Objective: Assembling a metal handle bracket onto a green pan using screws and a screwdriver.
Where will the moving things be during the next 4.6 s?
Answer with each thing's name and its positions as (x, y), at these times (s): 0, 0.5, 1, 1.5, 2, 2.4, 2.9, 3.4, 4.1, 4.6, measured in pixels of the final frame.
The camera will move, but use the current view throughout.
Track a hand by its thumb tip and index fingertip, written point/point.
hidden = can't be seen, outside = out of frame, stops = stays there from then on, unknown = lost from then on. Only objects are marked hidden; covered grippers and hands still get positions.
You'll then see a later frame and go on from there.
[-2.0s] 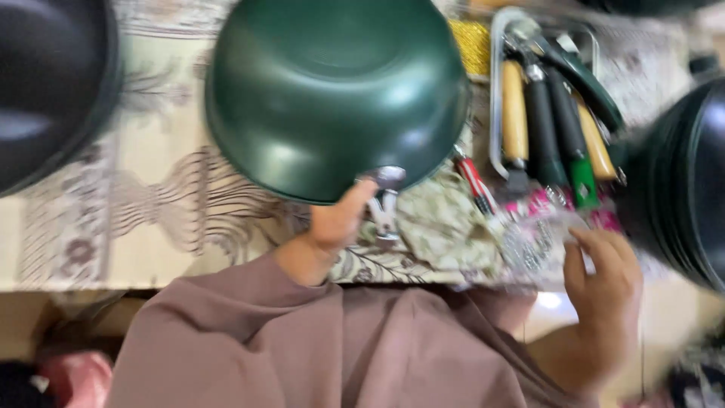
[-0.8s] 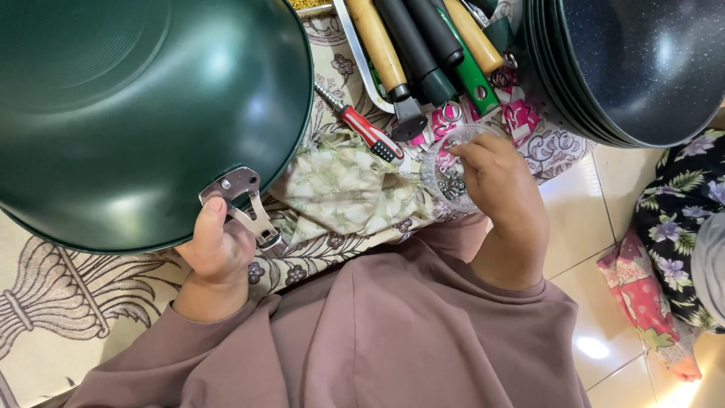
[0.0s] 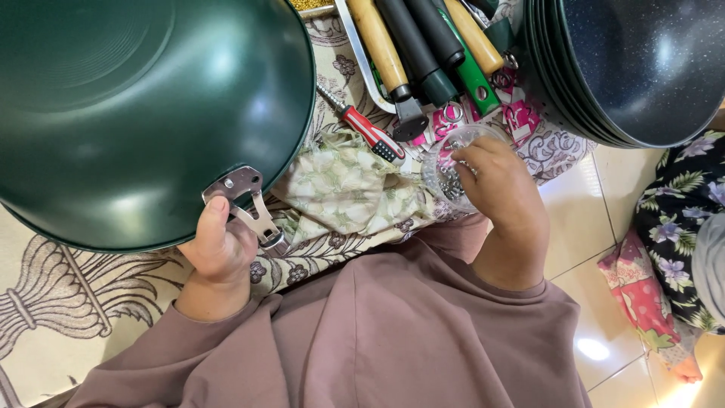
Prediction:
green pan: (138, 100) (138, 97) (138, 96) (138, 98) (139, 97) (138, 98) (135, 99) (135, 98) (134, 102) (124, 107)
metal handle bracket: (245, 204) (246, 203) (245, 203) (247, 203) (247, 202) (247, 202) (246, 203) (249, 203) (256, 205) (259, 208)
left hand: (215, 195)/(169, 168) (215, 192)/(170, 166) (212, 190)/(170, 164) (213, 192)/(168, 164) (212, 192)/(172, 164) (212, 196)/(173, 170) (213, 194)/(171, 165) (215, 196)/(176, 173) (228, 191)/(187, 170) (232, 195)/(196, 161)
right hand: (456, 166)/(456, 160) (445, 174)/(449, 158) (458, 162)/(458, 158) (445, 179)/(449, 157) (469, 157)/(466, 152) (463, 159)/(460, 158) (458, 160)/(455, 158) (460, 158)/(454, 160) (451, 156)/(453, 153) (467, 153)/(452, 145)

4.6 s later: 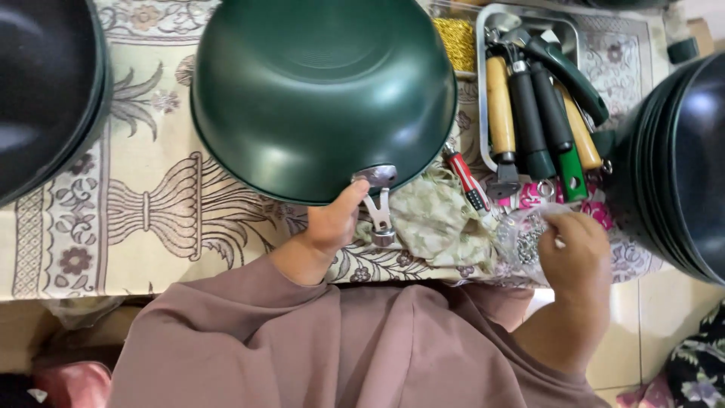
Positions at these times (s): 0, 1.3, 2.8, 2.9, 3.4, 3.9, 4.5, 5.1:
green pan: (324, 88) (309, 92) (306, 94) stops
small silver nut: hidden (415, 207) (369, 178) stops
left hand: (363, 182)/(348, 146) (380, 180)/(368, 146) (383, 172)/(373, 147) (383, 176)/(374, 149) (382, 179)/(375, 148) (383, 180)/(373, 147) (382, 179)/(377, 154) (380, 181)/(375, 155)
right hand: (556, 224)/(545, 213) (428, 210)/(406, 209) (376, 178)/(371, 183) (376, 177)/(371, 178) (373, 179)/(370, 181) (369, 180)/(370, 178) (374, 180)/(376, 176) (376, 181)/(372, 178)

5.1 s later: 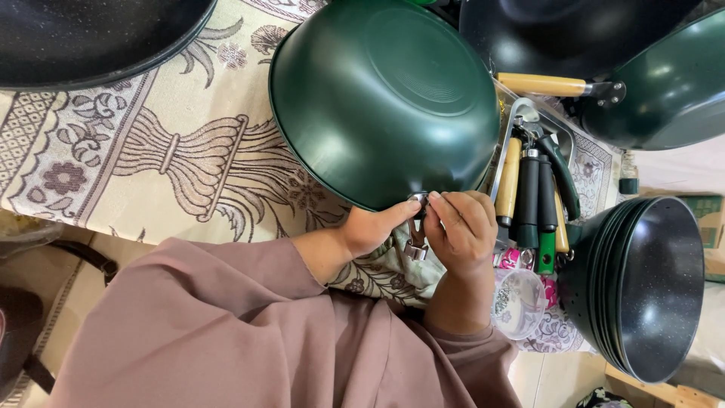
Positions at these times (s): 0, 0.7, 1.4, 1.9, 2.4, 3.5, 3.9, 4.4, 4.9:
right hand: (431, 200)/(430, 196) (426, 200)/(431, 196) (427, 204)/(436, 198) (426, 200)/(433, 199) (431, 197)/(435, 196) (432, 197)/(437, 196) (457, 196)/(439, 198) (465, 191)/(438, 197) (462, 191)/(439, 200)

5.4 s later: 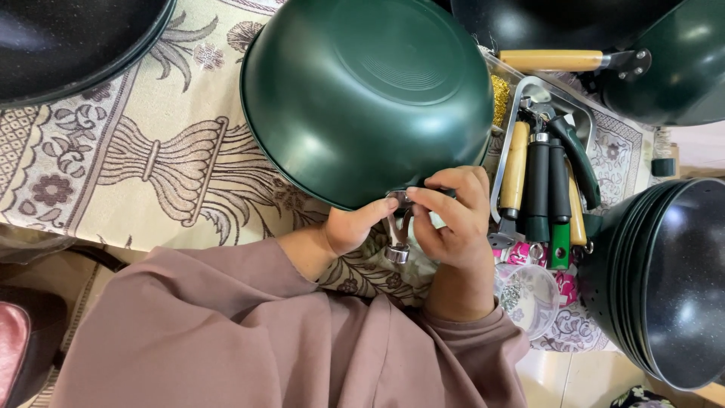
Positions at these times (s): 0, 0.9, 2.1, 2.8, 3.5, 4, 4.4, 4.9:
left hand: (399, 194)/(401, 173) (400, 198)/(402, 174) (403, 194)/(405, 172) (403, 198)/(406, 178) (406, 200)/(409, 187) (403, 202)/(404, 185) (404, 201)/(405, 181) (413, 200)/(414, 187)

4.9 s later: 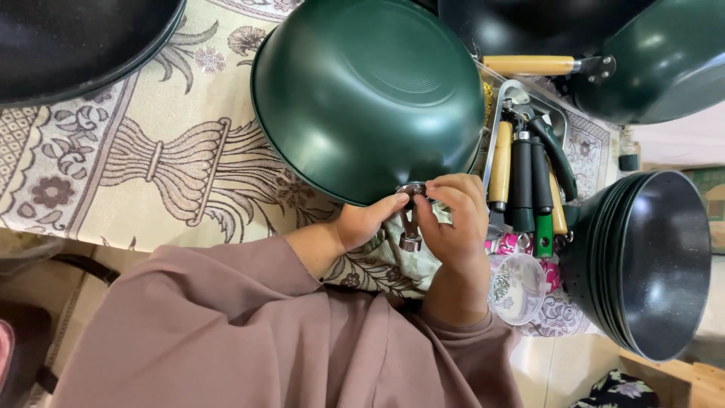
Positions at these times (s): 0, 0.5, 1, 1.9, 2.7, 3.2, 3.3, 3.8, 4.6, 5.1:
green pan: (367, 99) (365, 100) (358, 106) (351, 106) (351, 104) (350, 107) (350, 107) stops
left hand: (415, 193)/(415, 181) (420, 195)/(415, 177) (424, 200)/(423, 178) (418, 201)/(415, 175) (423, 189)/(418, 169) (421, 187)/(413, 162) (419, 183)/(411, 156) (420, 196)/(416, 167) stops

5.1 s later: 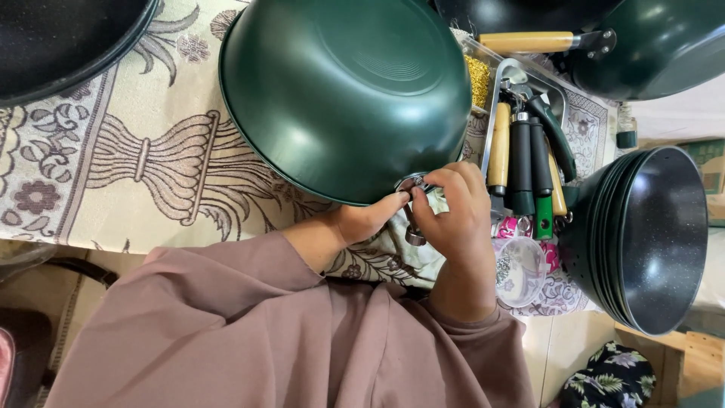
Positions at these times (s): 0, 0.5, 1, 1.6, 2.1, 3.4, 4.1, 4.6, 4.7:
green pan: (344, 93) (345, 95) (357, 91) (358, 95) (393, 121) (449, 160) (435, 131) (397, 97) (401, 92)
metal handle bracket: (410, 205) (409, 207) (409, 203) (388, 195) (406, 217) (455, 241) (473, 223) (442, 191) (444, 186)
left hand: (418, 183)/(411, 159) (411, 179)/(409, 161) (396, 190)/(396, 162) (373, 189)/(377, 192) (393, 275)/(406, 261) (425, 239)/(449, 226) (418, 214)/(466, 201) (414, 196)/(454, 181) (412, 198)/(452, 175)
right hand: (418, 185)/(427, 180) (418, 184)/(422, 182) (449, 216)/(455, 199) (415, 188)/(408, 188) (431, 209)/(423, 208) (480, 266)/(483, 262) (515, 275)/(515, 268) (401, 194)/(405, 191) (403, 185)/(406, 183)

